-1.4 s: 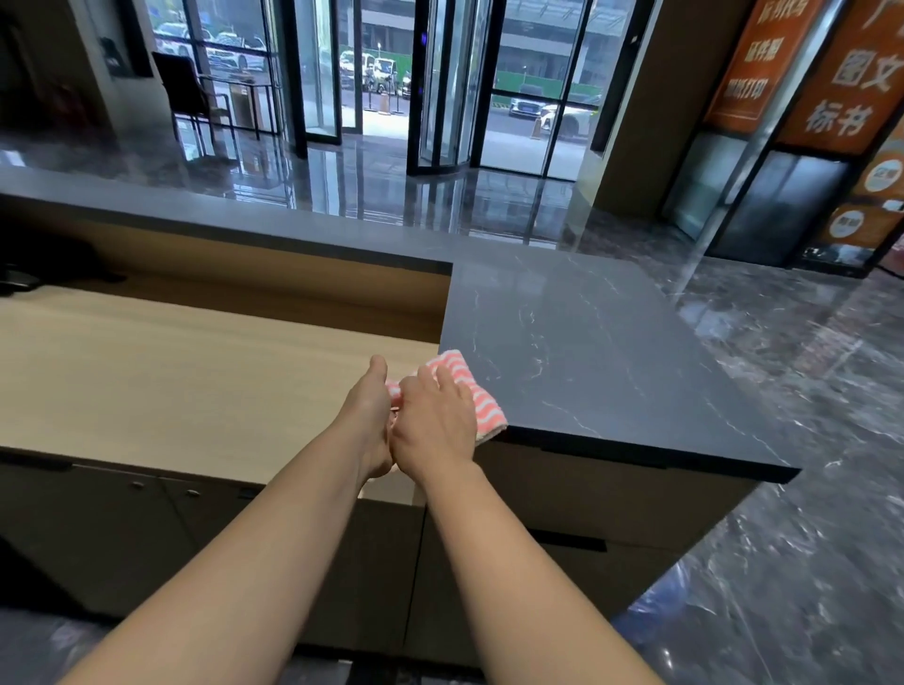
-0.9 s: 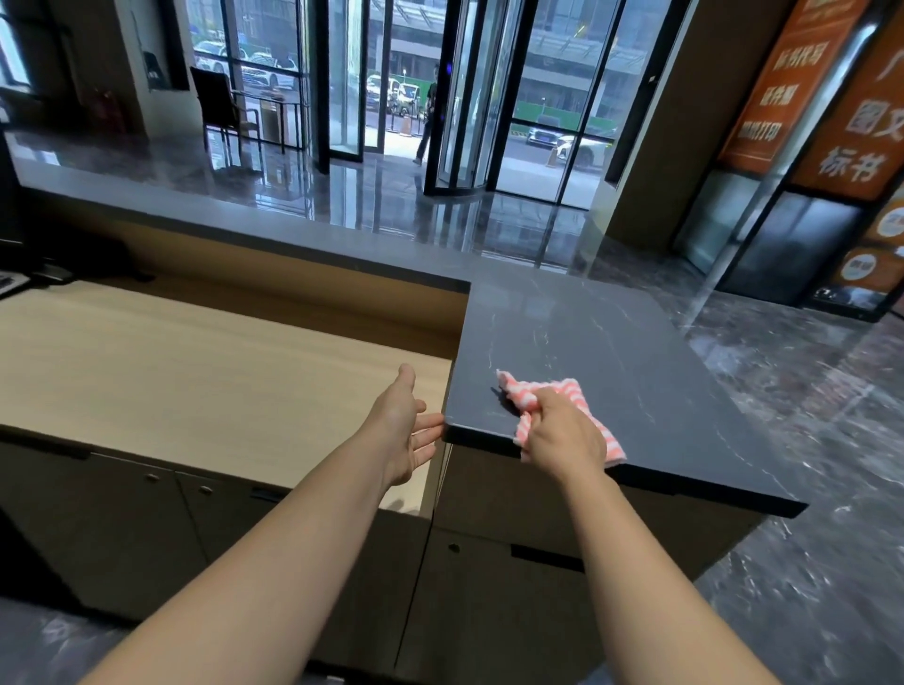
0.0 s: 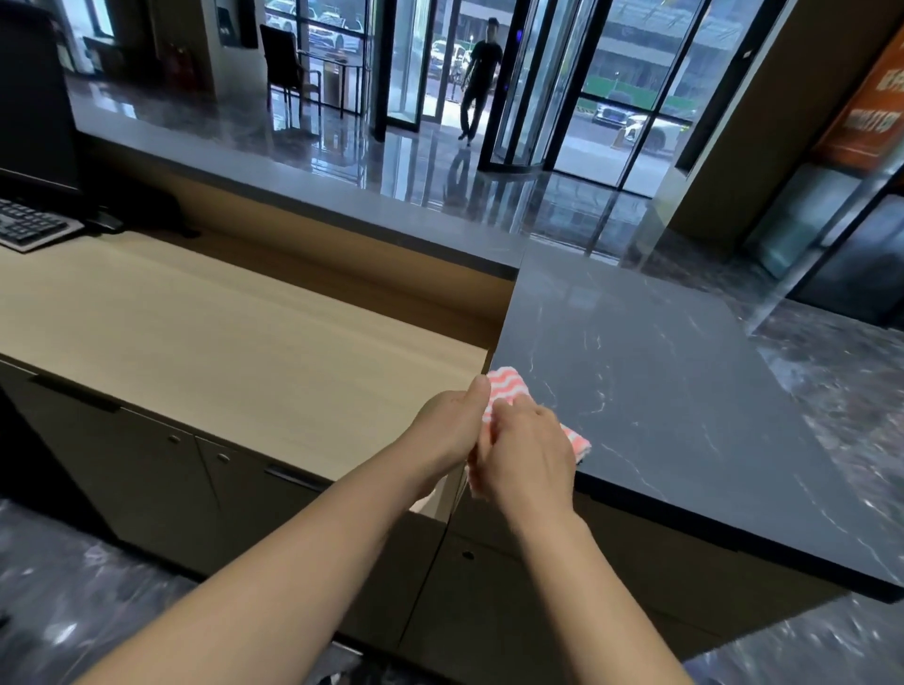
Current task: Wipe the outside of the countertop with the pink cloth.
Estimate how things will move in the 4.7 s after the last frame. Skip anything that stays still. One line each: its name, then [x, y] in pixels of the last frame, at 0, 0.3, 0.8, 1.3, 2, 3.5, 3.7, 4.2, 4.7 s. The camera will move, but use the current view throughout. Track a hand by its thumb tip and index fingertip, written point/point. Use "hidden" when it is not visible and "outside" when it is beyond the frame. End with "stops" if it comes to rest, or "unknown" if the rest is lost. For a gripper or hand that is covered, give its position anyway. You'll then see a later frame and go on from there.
pink and white striped cloth: [520, 404] [493, 369] [510, 297] [515, 279] [508, 338] [662, 474] [766, 510] [886, 538] [780, 504]
left hand: [479, 368]/[500, 407] [485, 346]/[502, 385] [497, 311]/[503, 310] [502, 286]/[521, 284] [477, 360]/[492, 360] [673, 498]/[662, 469] [781, 528]/[757, 506] [889, 566]/[876, 542] [766, 529]/[752, 505]
right hand: [485, 414]/[490, 413] [494, 379]/[482, 371] [522, 310]/[506, 299] [515, 285]/[502, 270] [501, 342]/[484, 339] [673, 519]/[652, 485] [782, 562]/[750, 526] outside/[886, 581] [773, 561]/[781, 553]

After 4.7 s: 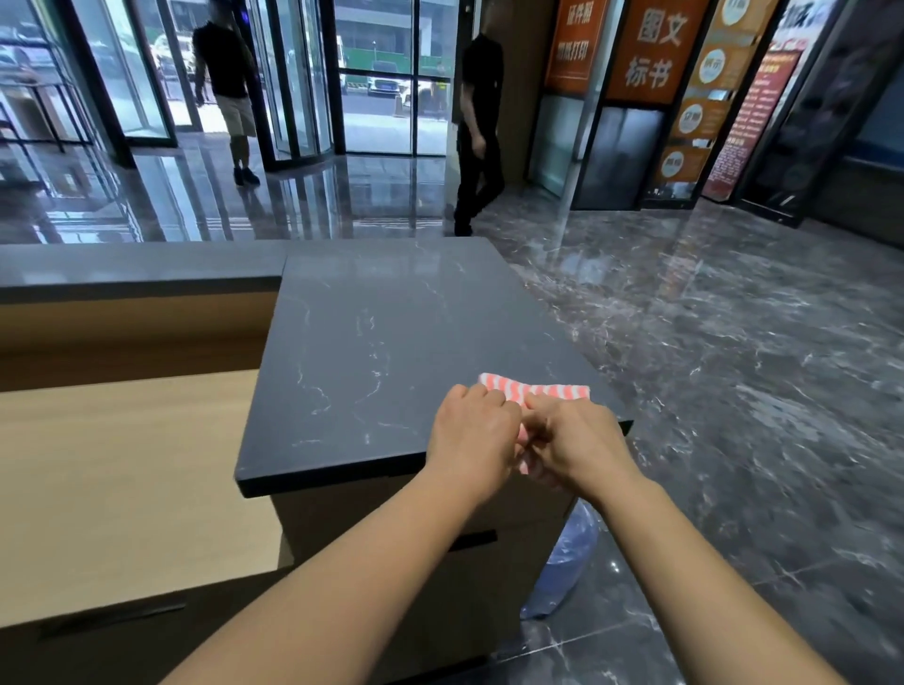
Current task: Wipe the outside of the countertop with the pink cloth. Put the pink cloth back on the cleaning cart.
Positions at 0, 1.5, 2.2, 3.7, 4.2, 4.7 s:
pink and white striped cloth: [525, 403] [479, 411] [643, 412] outside outside outside
left hand: [521, 428]/[510, 413] [484, 440]/[469, 425] [613, 437]/[603, 424] outside outside outside
right hand: [533, 450]/[538, 441] [480, 450]/[472, 440] [658, 422]/[661, 432] outside outside outside

